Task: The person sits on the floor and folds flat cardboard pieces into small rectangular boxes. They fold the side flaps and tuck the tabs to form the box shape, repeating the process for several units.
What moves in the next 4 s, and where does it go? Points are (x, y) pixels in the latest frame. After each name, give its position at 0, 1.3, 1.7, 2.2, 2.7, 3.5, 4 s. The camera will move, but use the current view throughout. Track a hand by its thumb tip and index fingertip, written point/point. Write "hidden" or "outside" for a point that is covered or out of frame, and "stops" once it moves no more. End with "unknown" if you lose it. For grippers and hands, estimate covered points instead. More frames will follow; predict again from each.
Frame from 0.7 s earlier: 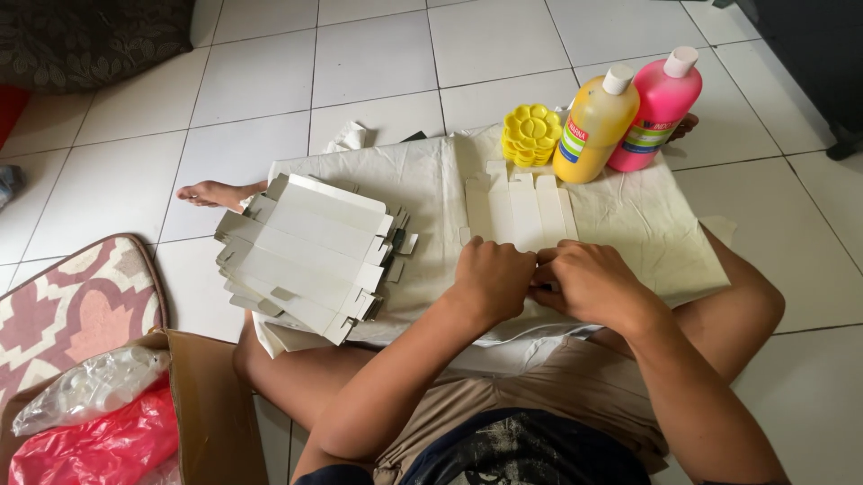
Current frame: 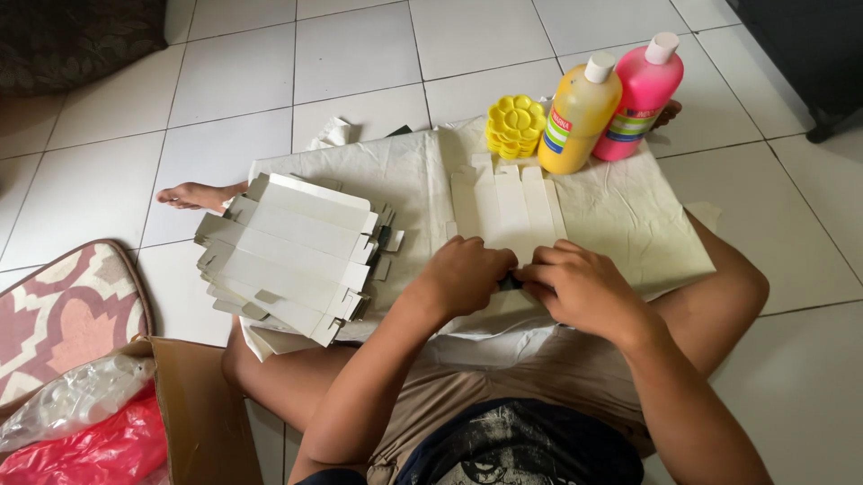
left hand: (493, 284)/(496, 276) (512, 275)/(517, 275) (517, 284)/(520, 284) (527, 282)/(520, 270) (532, 280)/(522, 269) (525, 281)/(534, 272) (515, 280)/(520, 270)
right hand: (528, 286)/(531, 290) (559, 288)/(556, 269) (552, 284)/(552, 269) (551, 282)/(553, 278) (565, 284)/(562, 288) (564, 279)/(571, 279) (579, 278)/(568, 271)

